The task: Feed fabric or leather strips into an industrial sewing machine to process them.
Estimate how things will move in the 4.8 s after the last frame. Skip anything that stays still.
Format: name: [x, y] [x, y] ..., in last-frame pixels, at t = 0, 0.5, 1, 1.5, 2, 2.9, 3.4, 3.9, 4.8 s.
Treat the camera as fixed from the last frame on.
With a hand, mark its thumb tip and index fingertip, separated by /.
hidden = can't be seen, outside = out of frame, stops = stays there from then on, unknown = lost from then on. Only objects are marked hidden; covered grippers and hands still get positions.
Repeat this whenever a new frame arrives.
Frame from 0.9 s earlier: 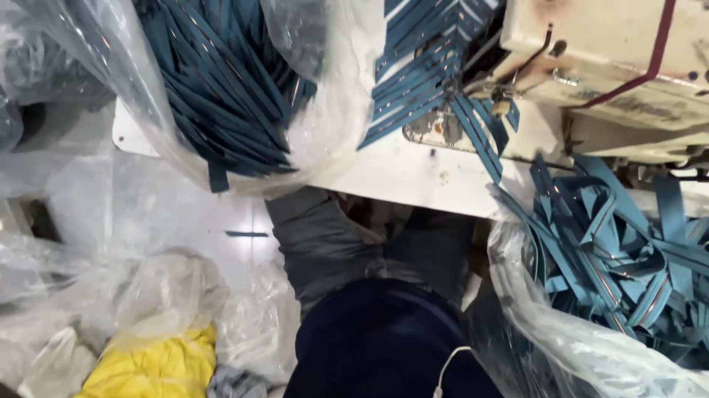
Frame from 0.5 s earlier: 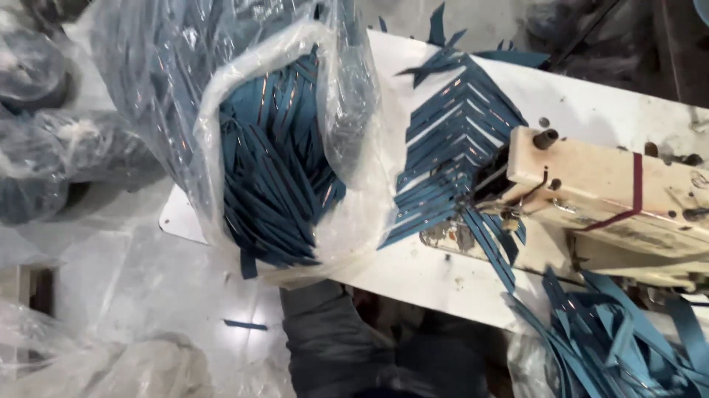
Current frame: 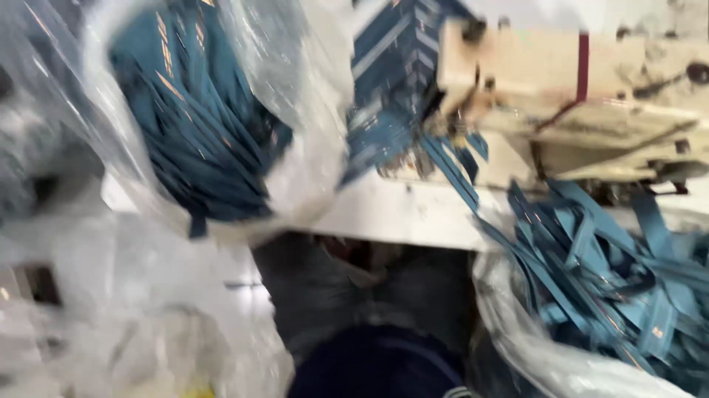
blue fabric strip with metallic stripe: [514, 251] [514, 251] [514, 251] [490, 231] [443, 237] [421, 208] [425, 174] stops
blue fabric strip with metallic stripe: hidden hidden hidden hidden hidden hidden [320, 155] [359, 178] [368, 194]
left hand: [139, 291]/[131, 282] [250, 299]/[246, 272] [409, 252]/[412, 241] [473, 237]/[472, 223] [429, 243]/[426, 234] [241, 183]/[246, 178] [323, 160]/[329, 149] [388, 177]/[386, 151] [384, 189]/[372, 148]
right hand: [607, 304]/[610, 288] [607, 290]/[611, 271] [522, 260]/[527, 248] [506, 253]/[507, 238] [447, 249]/[435, 212] [421, 219]/[425, 201] [423, 183]/[427, 167] [417, 182]/[419, 164] [418, 182]/[420, 165]

